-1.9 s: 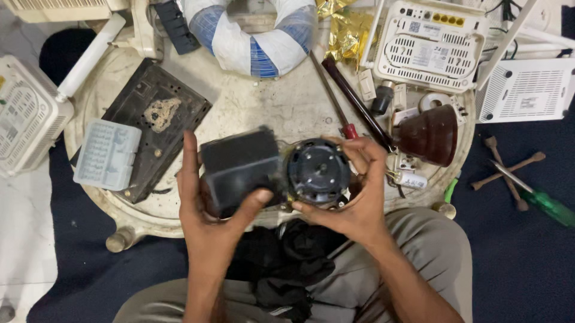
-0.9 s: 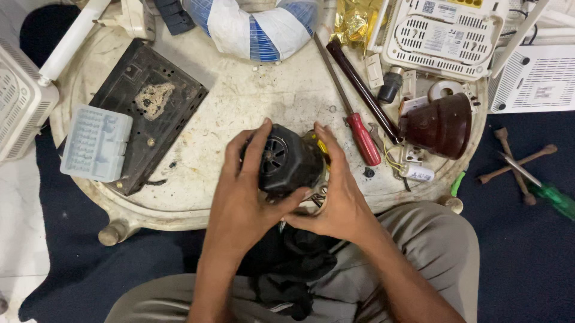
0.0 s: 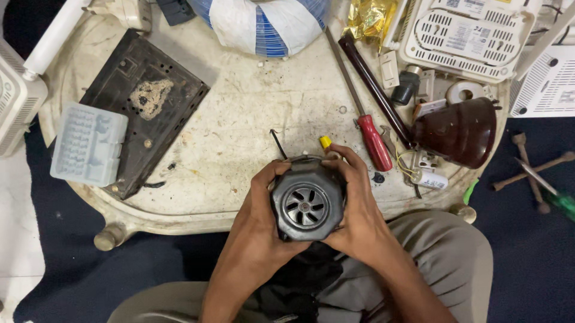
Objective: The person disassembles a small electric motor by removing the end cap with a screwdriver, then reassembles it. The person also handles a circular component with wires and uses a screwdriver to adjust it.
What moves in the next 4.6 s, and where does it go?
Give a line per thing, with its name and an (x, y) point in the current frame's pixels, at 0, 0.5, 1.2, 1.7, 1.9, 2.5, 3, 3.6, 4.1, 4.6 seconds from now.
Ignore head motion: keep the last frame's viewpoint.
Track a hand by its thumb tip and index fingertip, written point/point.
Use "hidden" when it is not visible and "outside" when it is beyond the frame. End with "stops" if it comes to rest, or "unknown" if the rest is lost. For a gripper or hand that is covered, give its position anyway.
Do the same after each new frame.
black vented motor cover: (307, 201) (310, 189) (287, 166) (283, 158) (281, 156) (302, 145) (280, 154) (235, 138) (254, 146) (252, 146)
electric motor with brass flange: (315, 198) (312, 203) (320, 185) (318, 182) (316, 181) (317, 190) (306, 207) (300, 196) (294, 207) (296, 206)
left hand: (313, 239)/(280, 162) (324, 226)/(282, 153) (305, 207)/(255, 132) (304, 190)/(254, 126) (301, 185)/(252, 124) (263, 150)/(269, 119) (256, 160)/(230, 132) (191, 153)/(187, 128) (215, 155)/(213, 131) (209, 152)/(213, 129)
right hand: (300, 227)/(328, 156) (306, 225)/(333, 148) (292, 216)/(336, 133) (288, 213)/(322, 138) (290, 209)/(321, 136) (326, 192)/(324, 156) (324, 213)/(315, 170) (326, 228)/(314, 155) (317, 240)/(312, 158) (317, 243)/(311, 164)

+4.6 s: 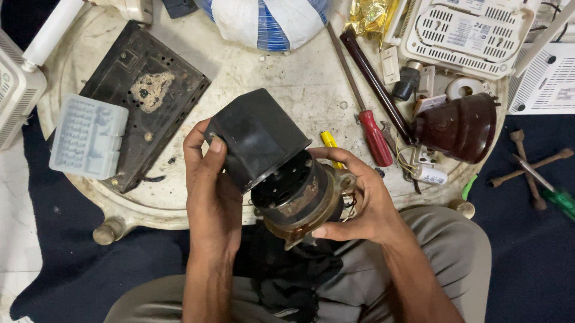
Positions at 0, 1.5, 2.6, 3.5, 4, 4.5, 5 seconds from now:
black vented motor cover: (257, 137) (259, 138) (267, 146) (235, 136) (240, 137) (240, 139) (255, 145)
electric motor with brass flange: (299, 197) (295, 202) (293, 193) (290, 209) (290, 217) stops
left hand: (215, 142)/(217, 120) (213, 143)/(224, 121) (240, 142)/(238, 139) (187, 144)/(223, 123) (188, 145)/(226, 124) (187, 145)/(227, 126) (208, 148)/(226, 126)
right hand: (320, 234)/(314, 156) (319, 237)/(312, 162) (316, 190)/(312, 168) (323, 238)/(300, 170) (328, 252)/(303, 175) (329, 258)/(304, 174) (327, 252)/(302, 177)

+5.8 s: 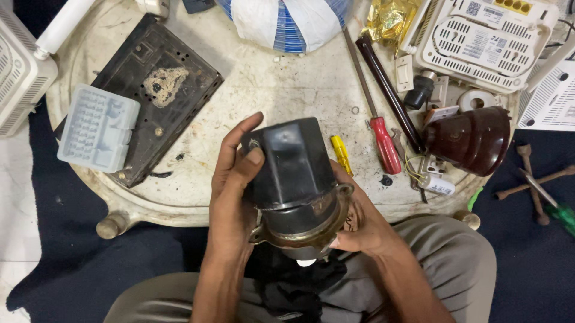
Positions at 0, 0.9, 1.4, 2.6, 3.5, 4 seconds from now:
black vented motor cover: (287, 163) (296, 154) (304, 155) (330, 145) (223, 122) (325, 156)
electric motor with brass flange: (302, 224) (308, 197) (312, 199) (321, 189) (326, 166) (394, 134)
left hand: (258, 155)/(259, 120) (272, 141)/(278, 134) (278, 138)/(285, 120) (295, 152)/(285, 119) (207, 160)/(186, 110) (320, 210)/(285, 165)
right hand: (333, 242)/(313, 163) (340, 179)/(321, 168) (343, 181)/(327, 162) (340, 189)/(357, 136) (339, 192)/(339, 148) (414, 162)/(390, 150)

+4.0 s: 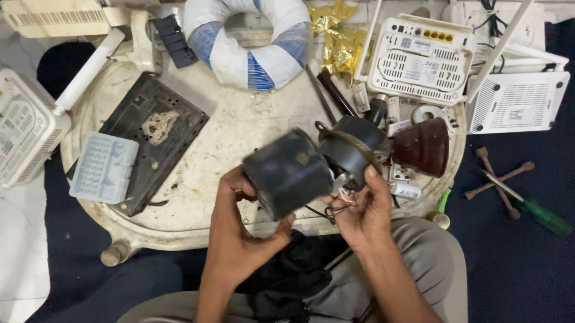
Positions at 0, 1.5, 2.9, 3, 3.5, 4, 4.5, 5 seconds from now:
black vented motor cover: (287, 172) (299, 191) (302, 187) (303, 187) (299, 187) (291, 181) (297, 184) (298, 188)
electric motor with brass flange: (352, 151) (329, 154) (331, 154) (331, 156) (326, 157) (326, 166) (331, 162) (337, 165)
left hand: (289, 218)/(254, 182) (306, 230)/(258, 176) (322, 228)/(302, 165) (323, 229)/(304, 165) (318, 231)/(308, 168) (306, 204)/(258, 139) (316, 228)/(296, 155) (316, 220)/(278, 154)
right hand: (371, 172)/(353, 165) (357, 172)/(340, 154) (351, 164)/(322, 161) (351, 163)/(322, 160) (347, 164)/(317, 165) (338, 165)/(313, 174) (345, 161)/(318, 162) (351, 174)/(325, 160)

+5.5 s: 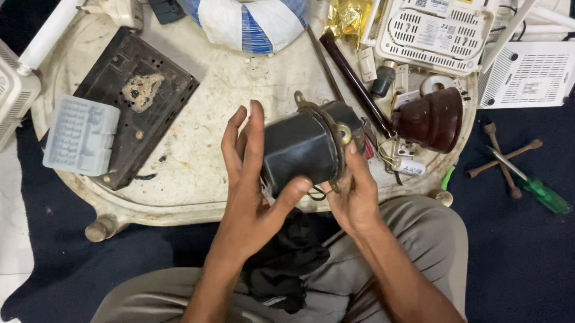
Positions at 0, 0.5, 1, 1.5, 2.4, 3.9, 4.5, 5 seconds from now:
black vented motor cover: (296, 151) (255, 151) hidden hidden (322, 136) (324, 150) stops
electric motor with brass flange: (338, 131) (300, 154) (298, 158) (307, 159) (374, 128) stops
left hand: (313, 180)/(251, 107) (306, 174)/(256, 122) (285, 175)/(259, 120) (285, 178)/(267, 122) (240, 140)/(282, 148) (276, 163)/(276, 159) (276, 168)/(270, 156) (273, 168)/(269, 155)
right hand: (353, 145)/(332, 125) (282, 192)/(334, 129) (319, 171)/(311, 132) (325, 177)/(320, 133) (405, 143)/(329, 127) (394, 153)/(310, 138) stops

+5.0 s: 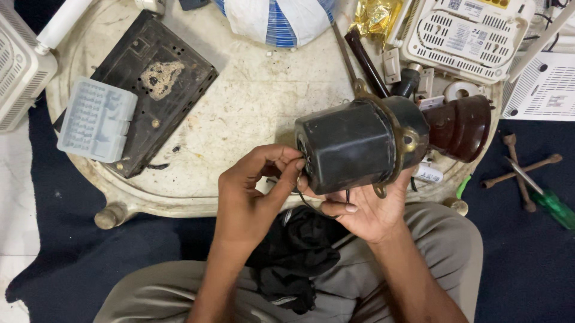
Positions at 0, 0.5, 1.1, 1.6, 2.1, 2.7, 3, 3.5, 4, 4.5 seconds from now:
black vented motor cover: (346, 147) (342, 141) (296, 125) hidden hidden (288, 136) (280, 135) (278, 132) (268, 150) (145, 250)
electric motor with brass flange: (404, 135) (409, 137) (336, 164) (332, 158) (330, 170) (330, 168) (324, 155) (321, 150) (322, 167) (231, 269)
left hand: (298, 167)/(294, 152) (295, 153)/(301, 148) (289, 162)/(285, 131) (306, 181)/(289, 121) (300, 189)/(288, 113) (316, 178)/(279, 119) (307, 157)/(277, 121) (299, 150)/(277, 120) (325, 203)/(247, 125) (257, 294)/(83, 236)
right hand: (418, 158)/(331, 139) (440, 164)/(355, 140) (352, 192)/(358, 128) (348, 182)/(356, 123) (342, 200)/(352, 121) (392, 151)/(336, 117) (383, 134)/(328, 116) (373, 137)/(327, 121) (370, 151)/(335, 135) (305, 200)/(270, 181)

